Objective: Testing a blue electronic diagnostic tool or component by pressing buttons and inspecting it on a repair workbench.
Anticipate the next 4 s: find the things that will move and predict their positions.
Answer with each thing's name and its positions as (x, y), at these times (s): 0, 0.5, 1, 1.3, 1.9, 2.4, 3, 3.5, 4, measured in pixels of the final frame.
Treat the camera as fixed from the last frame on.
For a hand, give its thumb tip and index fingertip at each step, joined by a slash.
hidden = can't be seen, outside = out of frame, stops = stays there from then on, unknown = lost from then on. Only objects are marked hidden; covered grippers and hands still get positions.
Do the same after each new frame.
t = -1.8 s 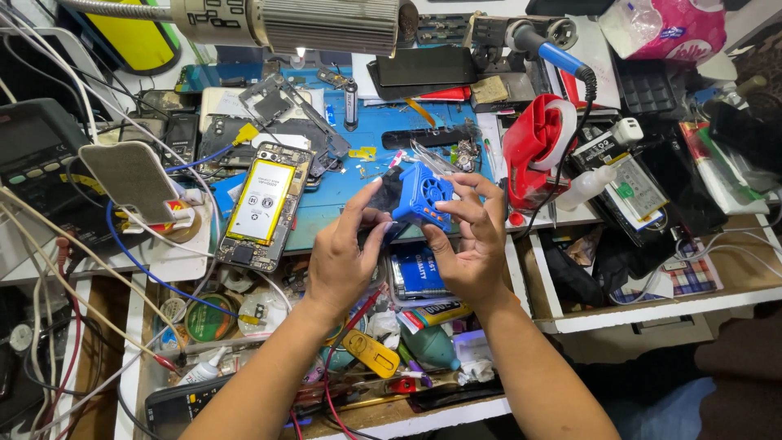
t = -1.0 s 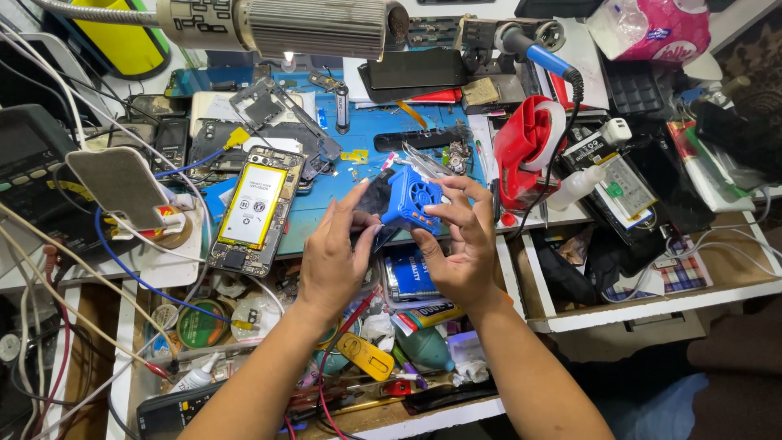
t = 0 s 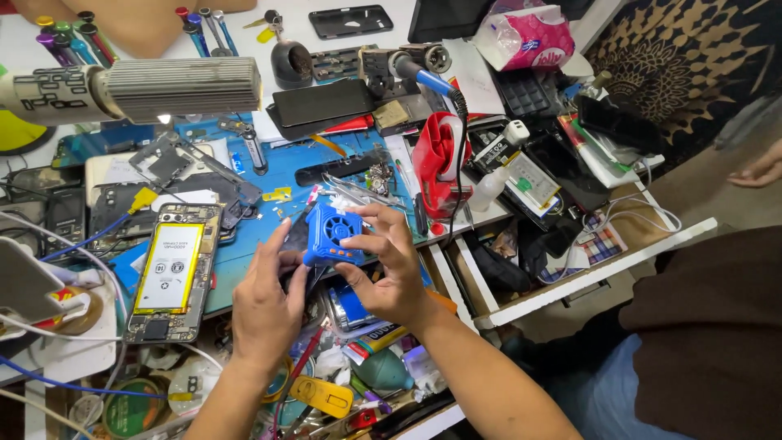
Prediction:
left hand: (305, 266)/(285, 222) (306, 265)/(286, 223) (303, 266)/(288, 222) (302, 265)/(290, 222) (302, 268)/(291, 223) (304, 267)/(298, 223) (313, 267)/(304, 224) stops

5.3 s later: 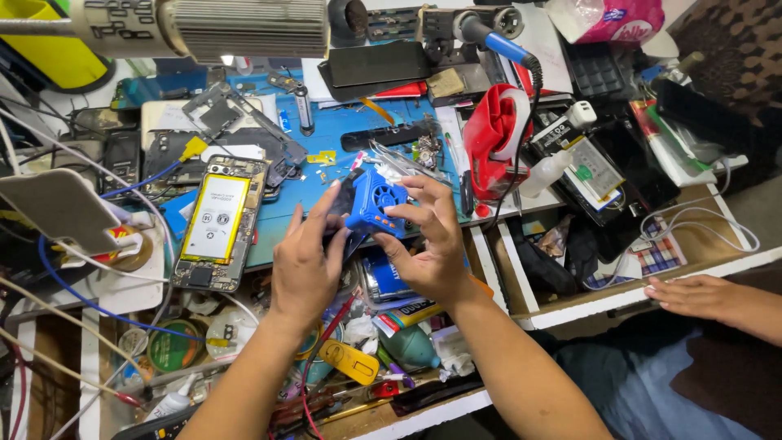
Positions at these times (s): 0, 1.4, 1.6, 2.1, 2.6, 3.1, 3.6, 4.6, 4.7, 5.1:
left hand: (344, 231)/(337, 184) (343, 232)/(338, 184) (343, 232)/(338, 183) (346, 228)/(336, 182) (346, 228)/(335, 181) (347, 227)/(334, 181) (345, 228)/(336, 182) (346, 228)/(354, 191) stops

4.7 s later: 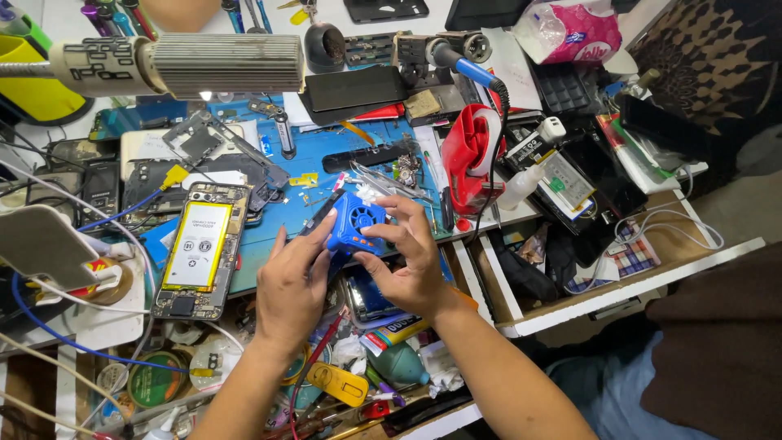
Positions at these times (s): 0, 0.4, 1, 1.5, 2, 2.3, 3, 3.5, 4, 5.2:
left hand: (328, 250)/(335, 213) (328, 251)/(334, 212) (330, 250)/(337, 214) (332, 251)/(336, 216) (328, 248)/(318, 211) (327, 249)/(317, 212) (327, 251)/(320, 211) (329, 252)/(321, 212) (331, 252)/(326, 214) (331, 253)/(337, 217)

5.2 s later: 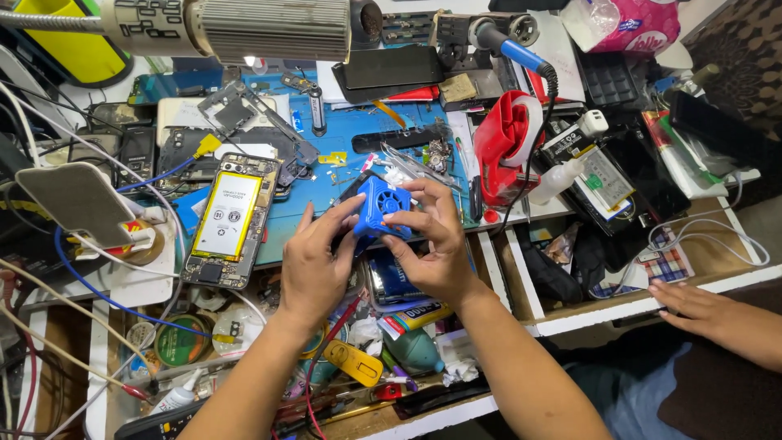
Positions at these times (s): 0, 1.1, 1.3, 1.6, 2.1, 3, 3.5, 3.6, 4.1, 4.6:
left hand: (356, 233)/(365, 197) (355, 233)/(355, 191) (355, 233)/(355, 191) (354, 234)/(354, 191) (353, 233)/(351, 190) (356, 231)/(349, 189) (355, 230)/(344, 184) (354, 230)/(342, 184) (353, 227)/(332, 180) (352, 228)/(330, 179)
right hand: (385, 236)/(387, 219) (384, 235)/(390, 212) (384, 235)/(390, 213) (385, 235)/(391, 211) (384, 234)/(391, 215) (385, 234)/(394, 214) (389, 232)/(399, 208) stops

